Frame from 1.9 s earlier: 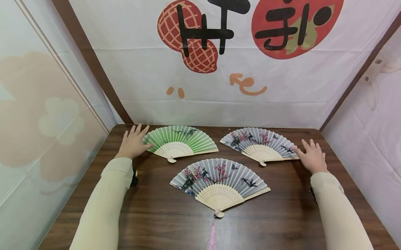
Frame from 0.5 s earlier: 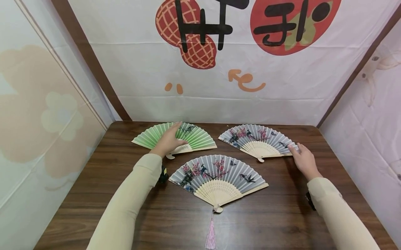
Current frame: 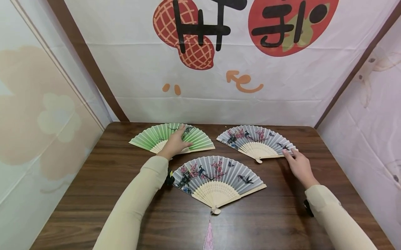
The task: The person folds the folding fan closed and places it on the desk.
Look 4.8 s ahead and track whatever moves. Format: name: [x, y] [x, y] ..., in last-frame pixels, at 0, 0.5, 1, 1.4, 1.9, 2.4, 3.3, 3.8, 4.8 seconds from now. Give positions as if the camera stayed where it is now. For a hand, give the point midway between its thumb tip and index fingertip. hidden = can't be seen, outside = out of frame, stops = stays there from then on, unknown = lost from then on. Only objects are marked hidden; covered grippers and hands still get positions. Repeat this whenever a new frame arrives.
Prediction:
left hand: [182, 134] [189, 135] [193, 136] [196, 136] [201, 137] [203, 137] [208, 138] stops
right hand: [280, 149] [279, 149] [275, 152] [274, 152] [271, 153] [271, 153] [267, 154] [264, 153] [259, 155]

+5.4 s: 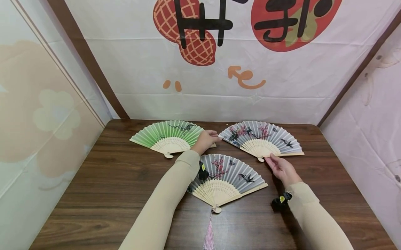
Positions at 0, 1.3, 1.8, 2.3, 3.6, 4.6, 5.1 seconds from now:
gray floral folding fan without tassel: [260, 139] [260, 135] [258, 134] [254, 134] [251, 135] [250, 136] [249, 137]
left hand: [211, 135] [210, 130] [208, 129] [204, 127] stops
right hand: [262, 153] [264, 154] [260, 153] [255, 153] [253, 155] [251, 156] [249, 157]

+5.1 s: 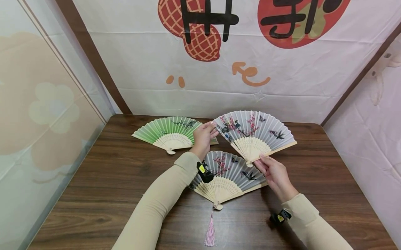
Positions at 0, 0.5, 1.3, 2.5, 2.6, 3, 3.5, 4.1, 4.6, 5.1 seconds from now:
gray floral folding fan without tassel: [252, 135] [251, 136] [250, 138] [247, 143] [247, 143] [247, 142] [246, 143] [246, 144] [245, 145] [245, 142]
right hand: [252, 155] [251, 156] [250, 158] [245, 163] [244, 163] [244, 162] [243, 163] [243, 163] [241, 164] [243, 160]

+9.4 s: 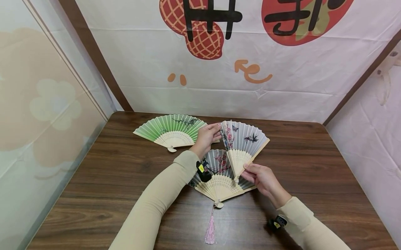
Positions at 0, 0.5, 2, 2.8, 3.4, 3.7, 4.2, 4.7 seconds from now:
left hand: [213, 124] [214, 125] [217, 127] [218, 128] [219, 129] stops
right hand: [237, 167] [235, 165] [233, 166] [231, 167] [230, 169] [229, 169] stops

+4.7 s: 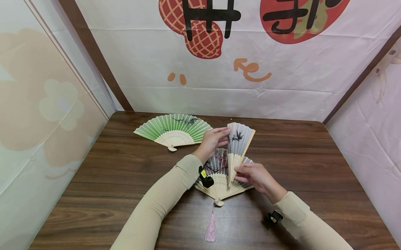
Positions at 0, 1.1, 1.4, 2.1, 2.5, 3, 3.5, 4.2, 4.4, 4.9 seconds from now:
gray floral folding fan without tassel: [237, 151] [237, 153] [237, 153] [237, 151] [238, 150] [238, 151] [238, 151] [243, 143] [245, 142] [251, 137]
left hand: [221, 129] [223, 132] [225, 133] [227, 136] [228, 139] [229, 140] [231, 141] [234, 143] [234, 144] [235, 151]
right hand: [227, 170] [225, 170] [225, 170] [227, 166] [229, 162] [227, 163] [227, 162] [232, 154] [234, 153] [241, 147]

